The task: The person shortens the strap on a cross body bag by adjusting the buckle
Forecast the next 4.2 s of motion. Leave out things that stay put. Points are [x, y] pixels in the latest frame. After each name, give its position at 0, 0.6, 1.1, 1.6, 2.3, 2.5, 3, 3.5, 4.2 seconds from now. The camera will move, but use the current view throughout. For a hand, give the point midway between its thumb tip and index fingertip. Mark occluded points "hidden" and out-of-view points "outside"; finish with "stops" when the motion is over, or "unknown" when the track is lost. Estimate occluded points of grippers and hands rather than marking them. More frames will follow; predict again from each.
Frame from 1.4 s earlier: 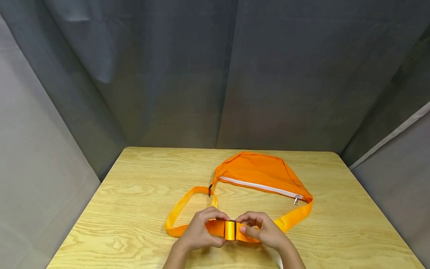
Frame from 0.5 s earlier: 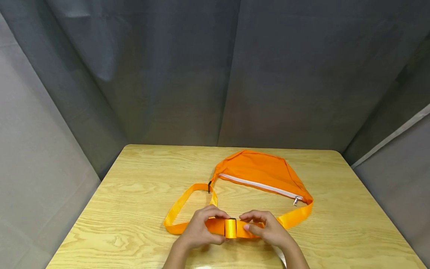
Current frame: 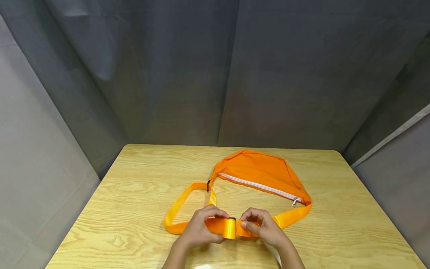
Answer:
left hand: [233, 226] [233, 226] [232, 225] [233, 224] [232, 223] [227, 221] [217, 217] [201, 216] [225, 216]
right hand: [248, 221] [250, 221] [249, 220] [242, 220] [238, 225] [240, 222] [242, 221] [248, 219] [243, 221]

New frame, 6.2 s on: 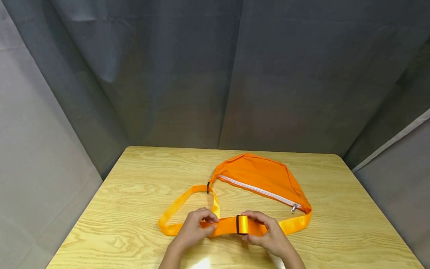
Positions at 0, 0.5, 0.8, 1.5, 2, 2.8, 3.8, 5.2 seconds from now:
left hand: [224, 222] [231, 224] [235, 221] [229, 220] [235, 220] [228, 220] [238, 226] [237, 227]

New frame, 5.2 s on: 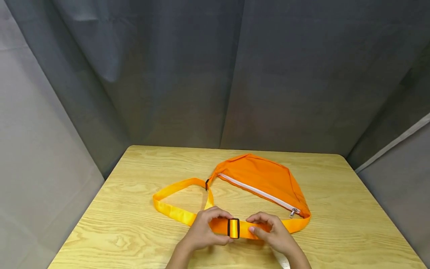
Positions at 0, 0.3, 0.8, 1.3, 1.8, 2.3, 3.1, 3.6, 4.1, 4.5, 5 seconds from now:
right hand: [253, 222] [255, 223] [248, 223] [255, 223] [250, 220] [246, 217] [247, 217] [250, 217] [248, 217] [246, 218] [242, 221]

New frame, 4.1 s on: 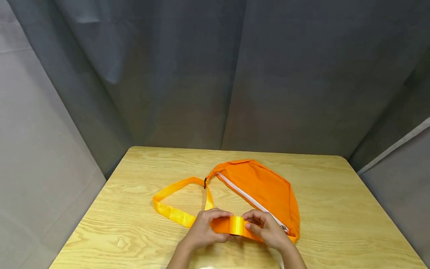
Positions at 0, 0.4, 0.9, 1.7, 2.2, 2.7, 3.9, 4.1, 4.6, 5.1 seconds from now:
left hand: [238, 224] [238, 222] [239, 222] [232, 221] [227, 218] [223, 217] [224, 218] [227, 218] [213, 220] [225, 220]

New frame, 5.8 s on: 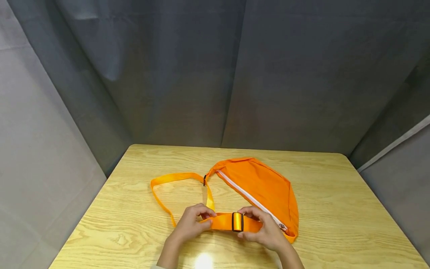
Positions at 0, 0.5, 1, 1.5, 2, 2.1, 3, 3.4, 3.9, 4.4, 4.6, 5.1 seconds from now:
left hand: [221, 218] [230, 217] [219, 215] [235, 221] [238, 223] [236, 223] [238, 226] [237, 225] stops
right hand: [245, 222] [243, 222] [244, 222] [242, 222] [245, 221] [249, 220] [249, 222] [253, 222] [247, 219] [257, 224] [251, 221] [254, 221]

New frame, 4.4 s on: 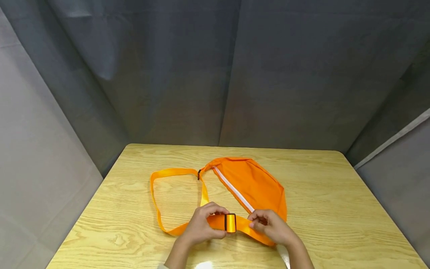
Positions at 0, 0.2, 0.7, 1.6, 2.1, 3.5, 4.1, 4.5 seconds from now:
left hand: [234, 221] [234, 222] [233, 221] [233, 220] [233, 221] [232, 219] [227, 216] [221, 214]
right hand: [254, 222] [248, 220] [251, 220] [249, 218] [248, 217] [238, 217] stops

